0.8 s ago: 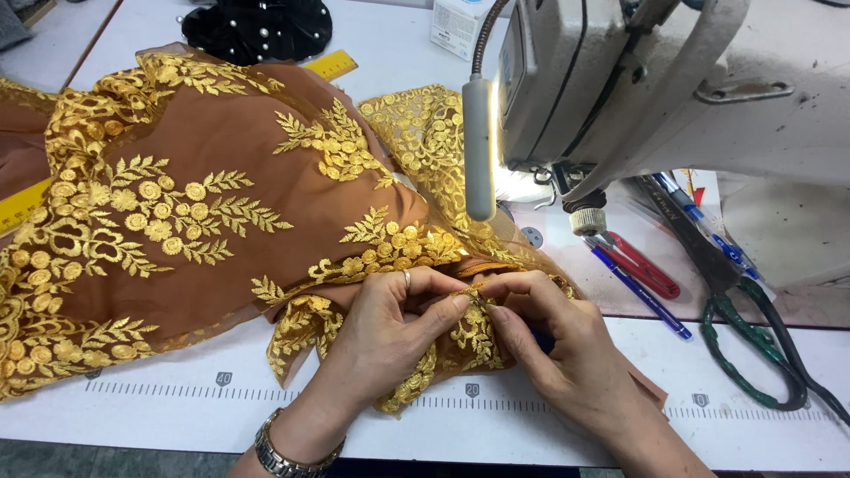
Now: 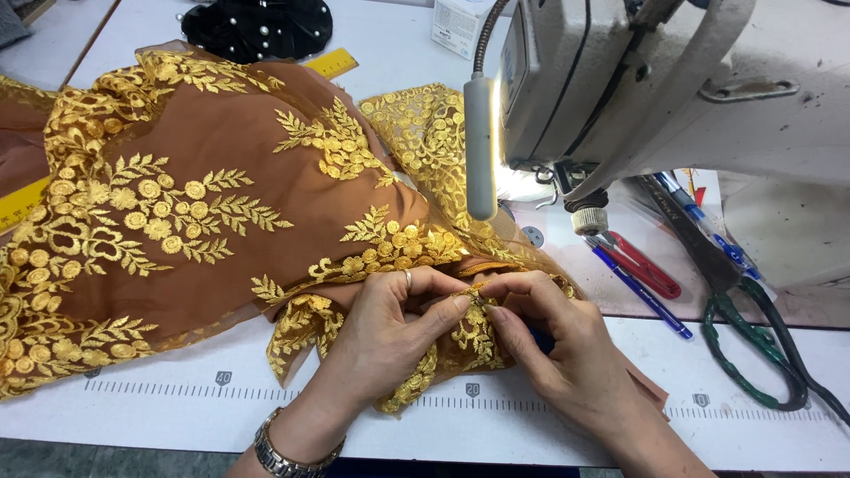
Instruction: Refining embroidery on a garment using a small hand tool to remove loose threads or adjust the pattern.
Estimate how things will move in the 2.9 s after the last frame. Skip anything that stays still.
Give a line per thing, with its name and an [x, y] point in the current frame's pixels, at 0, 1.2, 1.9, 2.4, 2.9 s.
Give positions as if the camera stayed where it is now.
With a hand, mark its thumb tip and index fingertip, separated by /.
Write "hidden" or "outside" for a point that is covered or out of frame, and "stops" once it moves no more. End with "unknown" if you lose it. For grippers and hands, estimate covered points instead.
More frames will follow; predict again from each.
blue-handled seam ripper: [535, 332] [533, 333] [550, 319] [546, 321] [531, 324]
left hand: [469, 300]/[479, 296] [474, 307]/[478, 306] [476, 307]/[478, 310] [484, 320]/[488, 317] [478, 311]/[472, 285]
right hand: [492, 317]/[481, 295] [491, 317]/[476, 289] [496, 322]/[494, 284] [497, 314]/[499, 315] [487, 319]/[500, 322]

